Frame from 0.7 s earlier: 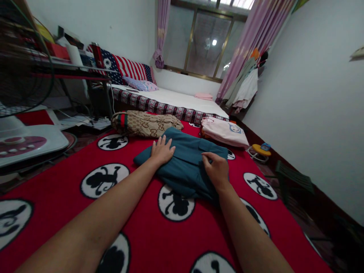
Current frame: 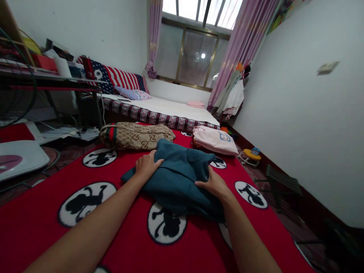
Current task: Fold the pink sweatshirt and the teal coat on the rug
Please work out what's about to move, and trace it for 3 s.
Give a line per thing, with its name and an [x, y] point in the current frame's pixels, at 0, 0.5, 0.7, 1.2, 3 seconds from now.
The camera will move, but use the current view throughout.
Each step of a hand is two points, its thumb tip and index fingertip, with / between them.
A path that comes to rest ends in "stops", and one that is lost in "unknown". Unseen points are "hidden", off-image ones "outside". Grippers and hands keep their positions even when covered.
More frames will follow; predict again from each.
teal coat: [177, 178] [185, 169] [205, 137] [215, 139] [215, 139]
brown patterned garment: [138, 136] [138, 136] [138, 136] [138, 136] [187, 162]
left hand: [162, 159]/[155, 151] [167, 153]/[163, 145] [189, 122]/[185, 114] [200, 151]/[196, 139] [205, 196]/[208, 191]
right hand: [197, 181]/[203, 165] [208, 167]/[208, 154] [224, 137]/[228, 126] [213, 143]/[218, 137] unknown

